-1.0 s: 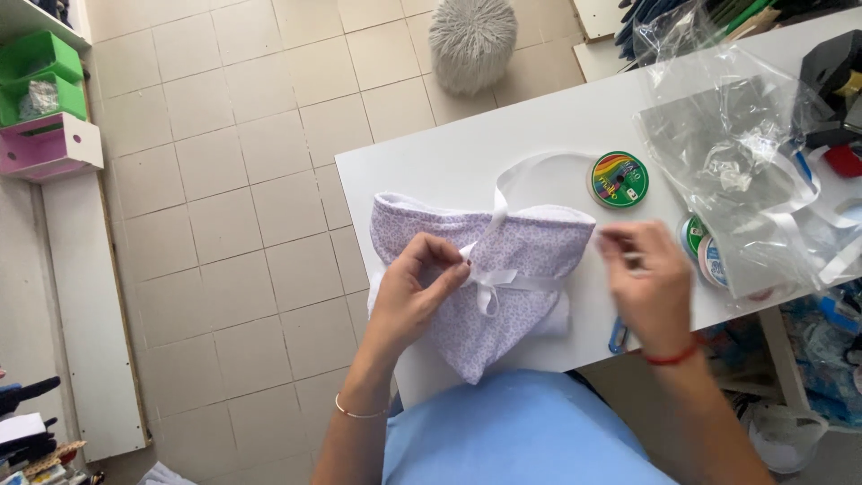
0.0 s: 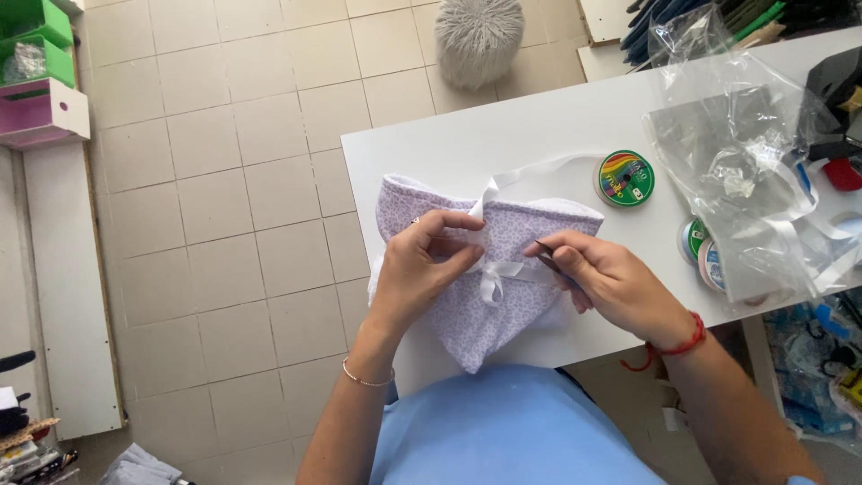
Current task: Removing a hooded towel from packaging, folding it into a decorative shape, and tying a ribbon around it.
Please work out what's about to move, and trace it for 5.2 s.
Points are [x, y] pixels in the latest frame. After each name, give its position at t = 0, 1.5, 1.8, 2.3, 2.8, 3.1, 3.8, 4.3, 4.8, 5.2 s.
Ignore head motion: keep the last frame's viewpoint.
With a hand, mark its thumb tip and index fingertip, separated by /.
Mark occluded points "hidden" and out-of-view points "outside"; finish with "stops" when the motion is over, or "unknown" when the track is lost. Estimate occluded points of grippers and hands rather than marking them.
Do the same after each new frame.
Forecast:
blue thread snips: [560, 267] hidden hidden [519, 239] [644, 268] [642, 255] [650, 253] stops
left hand: [484, 256]/[479, 228] [485, 262]/[484, 220] [489, 265]/[489, 223] [480, 258]/[479, 210] [469, 270]/[441, 256] [456, 270]/[446, 270] [457, 280]/[443, 283] [456, 277]/[442, 284] [448, 334]/[429, 317] [437, 237]/[428, 228]
right hand: [559, 247]/[534, 256] [490, 234]/[510, 260] [486, 234]/[507, 262] [518, 230]/[518, 250] [626, 265]/[643, 256] [609, 254]/[619, 239] [500, 297]/[501, 265] [498, 270]/[495, 266] [527, 229]/[516, 211] [478, 388]/[479, 348]

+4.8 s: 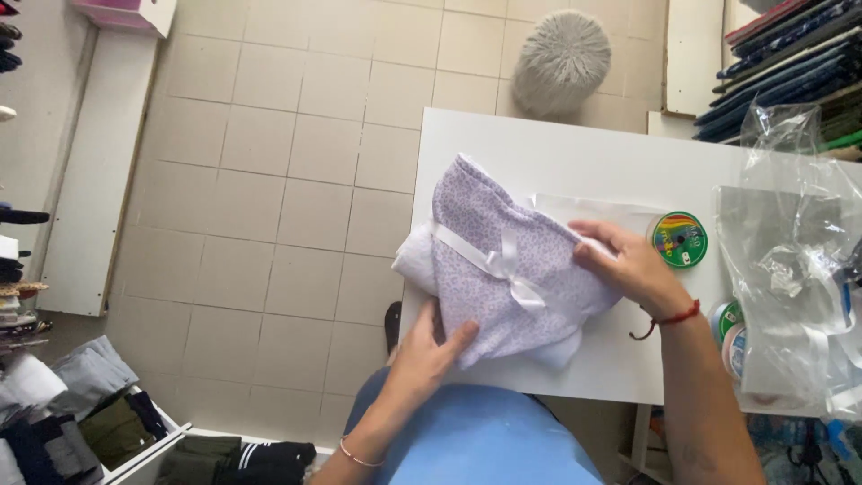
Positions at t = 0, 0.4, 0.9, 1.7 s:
lilac hooded towel tied with a bow: [509, 267] [505, 288] [505, 282] [498, 282]
left hand: [473, 320]/[451, 301] [498, 224]/[489, 213] [471, 358]/[470, 335] [409, 307]/[399, 293]
right hand: [576, 249]/[567, 230] [482, 382]/[490, 346] [565, 383]/[580, 366] [578, 347]/[591, 327]

